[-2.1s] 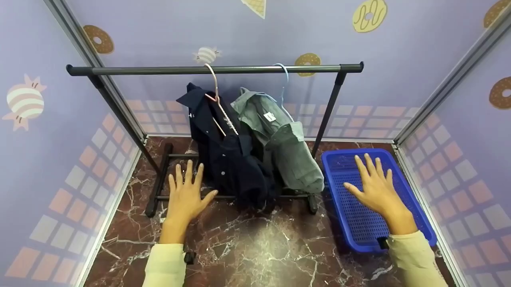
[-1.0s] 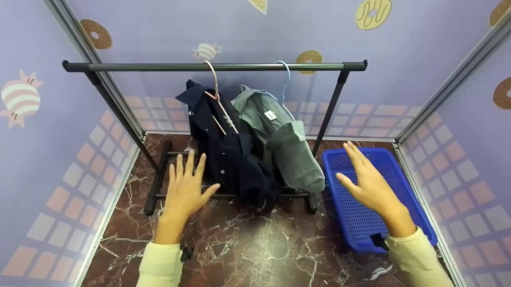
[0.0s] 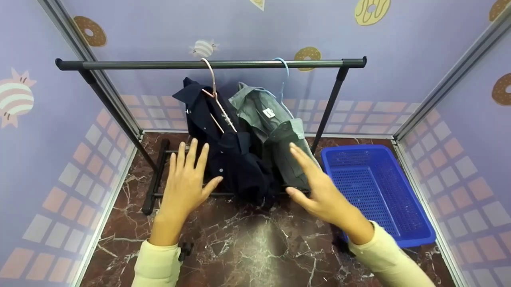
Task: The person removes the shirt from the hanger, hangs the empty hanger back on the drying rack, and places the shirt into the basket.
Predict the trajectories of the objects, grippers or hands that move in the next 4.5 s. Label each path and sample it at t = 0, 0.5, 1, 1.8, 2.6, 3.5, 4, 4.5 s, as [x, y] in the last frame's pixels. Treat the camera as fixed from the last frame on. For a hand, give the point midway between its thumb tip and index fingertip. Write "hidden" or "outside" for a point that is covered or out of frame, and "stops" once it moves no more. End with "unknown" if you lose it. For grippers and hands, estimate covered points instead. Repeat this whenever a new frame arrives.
pink hanger: [219, 107] [219, 107] [219, 107] [219, 107] [217, 109] [219, 110] [228, 111] [237, 112]
left hand: [211, 158] [211, 155] [209, 153] [203, 152] unknown
right hand: [287, 166] [259, 156] [245, 153] [244, 151] [236, 137] [251, 135] [264, 135] [275, 138]

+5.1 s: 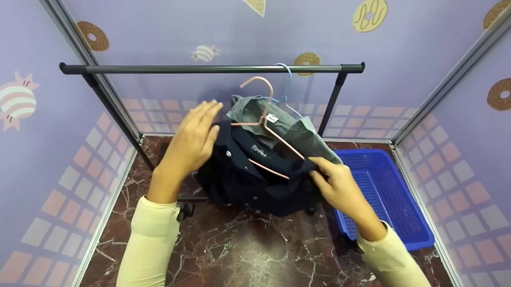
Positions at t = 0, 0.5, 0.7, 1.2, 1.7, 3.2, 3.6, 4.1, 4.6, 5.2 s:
navy button shirt: [252, 171] [271, 182] [276, 188] [284, 196] [283, 197] [282, 194] [280, 193] [276, 190] [274, 189] [269, 189]
pink hanger: [261, 140] [289, 153] [295, 157] [302, 160] [300, 164] [291, 163] [285, 161] [276, 158] [268, 154] [268, 152]
left hand: [217, 111] [243, 130] [255, 142] [263, 157] [266, 160] [286, 148] [280, 147] [270, 144] [262, 140] [261, 139]
right hand: [305, 163] [336, 173] [347, 171] [353, 170] [350, 170] [337, 172] [339, 171] [345, 171] [350, 169] [343, 174]

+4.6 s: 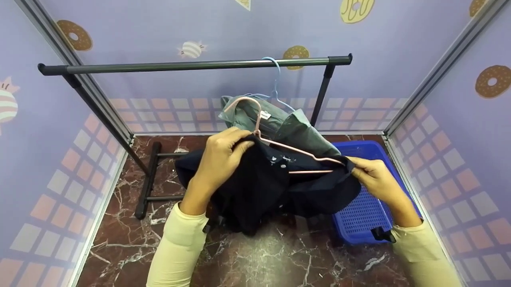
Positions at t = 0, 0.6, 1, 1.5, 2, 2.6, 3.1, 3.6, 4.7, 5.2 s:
navy button shirt: [265, 185] [261, 185] [258, 185] [255, 186] [256, 187] [260, 188] [261, 189] [258, 190] [253, 192] [254, 200]
pink hanger: [259, 150] [257, 148] [256, 147] [257, 151] [261, 153] [268, 155] [270, 154] [275, 151] [297, 145] [305, 142]
left hand: [251, 136] [250, 135] [250, 135] [251, 136] [257, 138] [264, 139] [265, 138] [261, 138] [229, 139] [225, 152]
right hand: [341, 162] [335, 167] [334, 176] [331, 172] [326, 166] [309, 170] [312, 170] [318, 168] [340, 166] [350, 167]

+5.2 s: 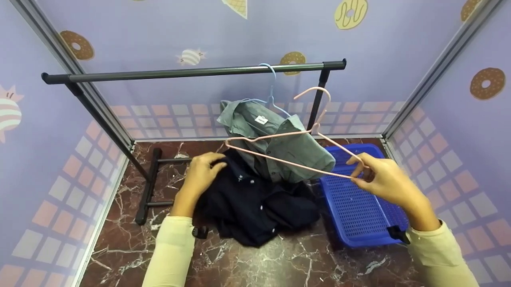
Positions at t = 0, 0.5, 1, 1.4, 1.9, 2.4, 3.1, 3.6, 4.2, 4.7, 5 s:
pink hanger: [302, 146] [300, 145] [297, 144] [294, 149] [290, 151] [285, 154] [278, 152] [252, 140] [222, 128] [192, 117] [180, 110]
left hand: [224, 156] [224, 167] [205, 149] [174, 127] [134, 95] [107, 72] stops
right hand: [347, 170] [340, 170] [335, 171] [331, 175] [327, 178] [323, 179] [316, 177] [293, 165] [265, 155] [244, 140] [235, 132]

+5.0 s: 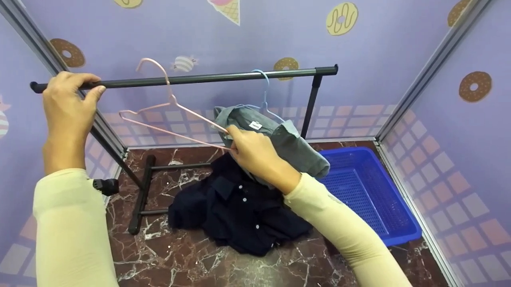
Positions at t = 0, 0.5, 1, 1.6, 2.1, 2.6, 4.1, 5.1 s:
pink hanger: [173, 117] [153, 121] [146, 121] [145, 127] [141, 129] stops
left hand: [101, 79] [99, 79] [99, 79] [99, 78] [99, 79] [99, 79] [163, 133] [222, 181]
right hand: [229, 138] [211, 136] [204, 136] [196, 151] [193, 161] [207, 162] [277, 173] [278, 200]

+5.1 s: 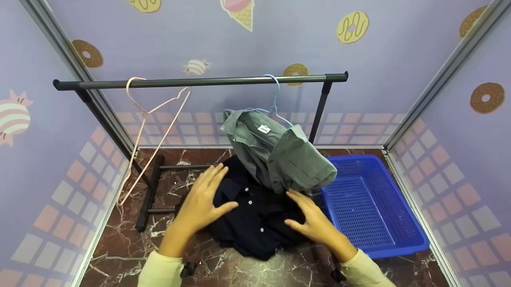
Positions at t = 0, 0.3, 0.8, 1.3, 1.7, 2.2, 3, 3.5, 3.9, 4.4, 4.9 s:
navy button shirt: [249, 214] [249, 214] [249, 214] [249, 214] [249, 214] [250, 213] [239, 211] [237, 211] [239, 209] [245, 207] [249, 207]
left hand: [229, 182] [237, 191] [242, 208] unknown
right hand: [284, 203] [281, 206] [281, 216] [282, 210] [288, 201] [283, 205] [242, 199] [246, 207] [247, 201] [247, 196] [250, 190]

